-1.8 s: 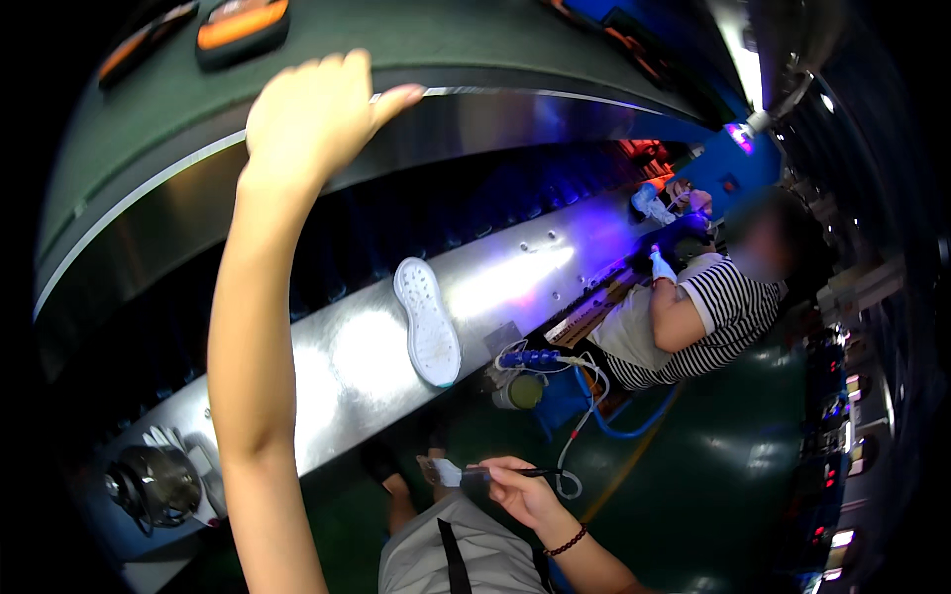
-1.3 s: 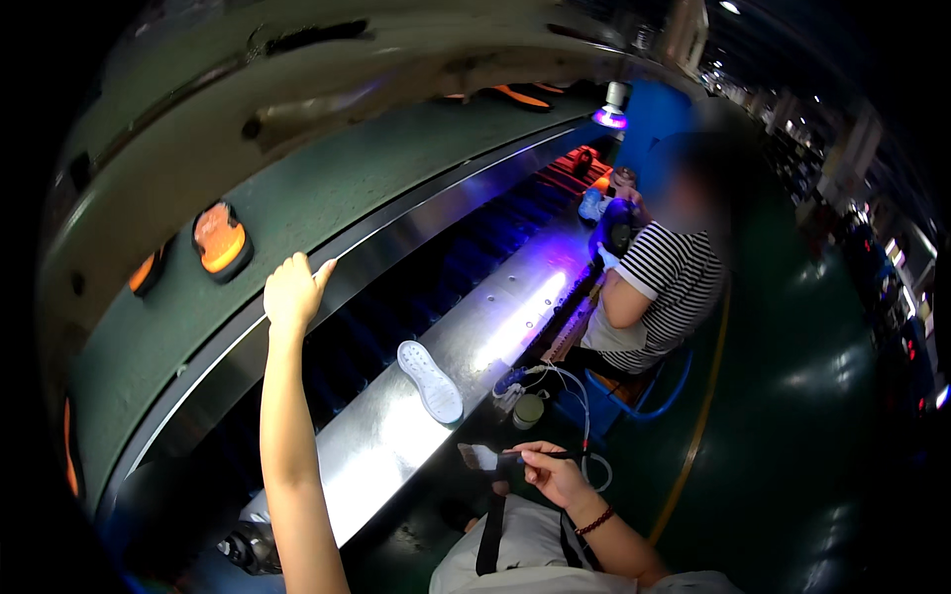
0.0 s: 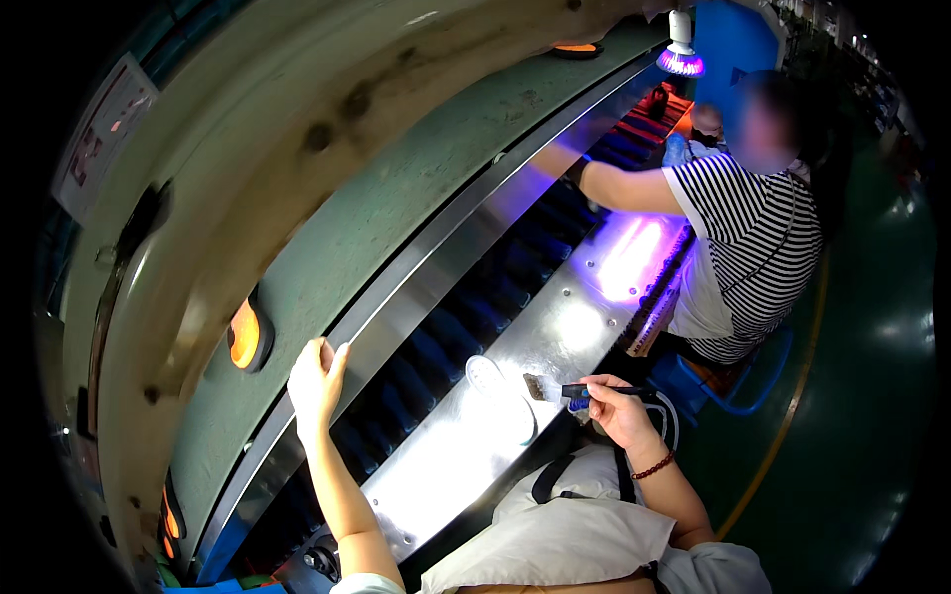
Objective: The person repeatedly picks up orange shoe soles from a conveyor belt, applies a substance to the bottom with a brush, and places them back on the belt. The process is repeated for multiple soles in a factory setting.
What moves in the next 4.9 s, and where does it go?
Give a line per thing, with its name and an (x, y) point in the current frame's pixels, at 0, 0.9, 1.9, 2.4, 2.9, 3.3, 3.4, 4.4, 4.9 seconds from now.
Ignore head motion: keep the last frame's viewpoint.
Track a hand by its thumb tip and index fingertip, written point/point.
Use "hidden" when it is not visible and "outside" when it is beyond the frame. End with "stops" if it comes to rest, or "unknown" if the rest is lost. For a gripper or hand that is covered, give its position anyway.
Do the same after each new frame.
orange shoe sole with black rim: hidden (455, 53) (354, 243) (328, 328) (369, 402) (420, 422) (435, 418) (427, 437) (451, 425)
black-handled glue brush: (582, 391) (590, 343) (566, 383) (530, 420) (544, 389) (535, 332) (488, 367) (517, 442) (473, 420)
left hand: (346, 349)/(329, 357) (487, 74)/(456, 59) (341, 314)/(333, 316) (326, 404)/(334, 378) (344, 489)/(371, 444) (352, 428)/(412, 386) (365, 434)/(407, 386) (369, 458)/(400, 408) (368, 446)/(402, 391)
right hand: (594, 387)/(587, 382) (596, 342)/(592, 340) (572, 382)/(565, 376) (535, 417)/(529, 413) (547, 390)/(544, 379) (539, 334)/(527, 323) (495, 363)/(482, 356) (513, 444)/(502, 440) (461, 415)/(445, 414)

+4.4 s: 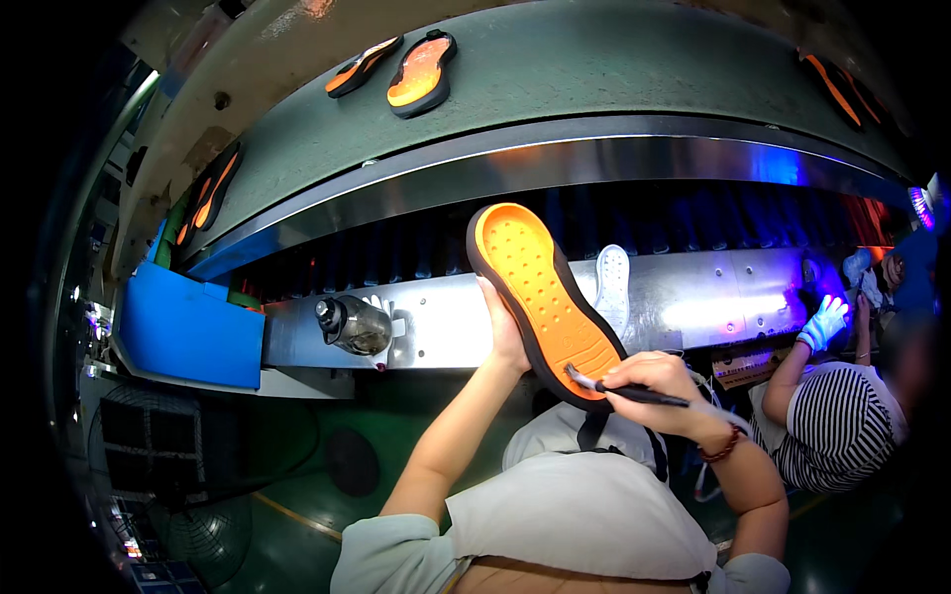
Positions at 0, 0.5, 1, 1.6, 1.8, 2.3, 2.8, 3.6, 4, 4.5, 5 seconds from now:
orange shoe sole with black rim: (545, 304) (584, 325) (564, 295) (541, 271) (547, 260) (568, 227) (560, 232) (588, 251) (629, 369) (597, 377) (522, 361)
black-handled glue brush: (621, 391) (633, 370) (636, 363) (657, 381) (674, 386) (668, 367) (622, 399) (611, 456) (638, 419) (670, 417) (683, 433)
left hand: (480, 280)/(543, 260) (500, 281)/(567, 258) (463, 268)/(536, 231) (440, 242)/(502, 199) unknown
right hand: (616, 389)/(612, 379) (630, 357)/(618, 343) (632, 378)/(626, 361) (652, 402)/(647, 388) (668, 400)/(664, 382) (677, 373)/(675, 355) (628, 404)/(632, 386) (613, 460)/(605, 446) (635, 440)/(623, 434) (663, 421)/(647, 415) (689, 446)/(689, 432)

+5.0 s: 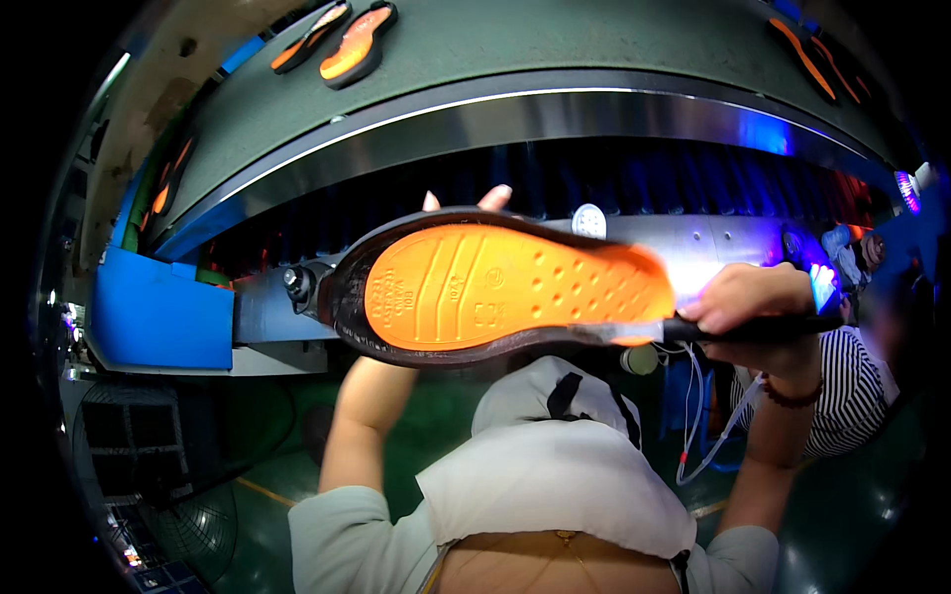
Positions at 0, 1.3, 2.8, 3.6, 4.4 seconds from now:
orange shoe sole with black rim: (502, 287) (573, 290) (577, 318) (529, 245) (563, 201)
black-handled glue brush: (692, 330) (629, 258) (636, 327) (653, 365) (642, 352)
left hand: (442, 213)/(515, 213) (507, 245)/(583, 239) (499, 269)/(586, 261) (422, 235)/(554, 175) (479, 244)/(564, 209)
right hand: (700, 349)/(700, 322) (633, 261)/(629, 245) (625, 339)/(619, 318) (643, 379)/(642, 364) (653, 362)/(652, 342)

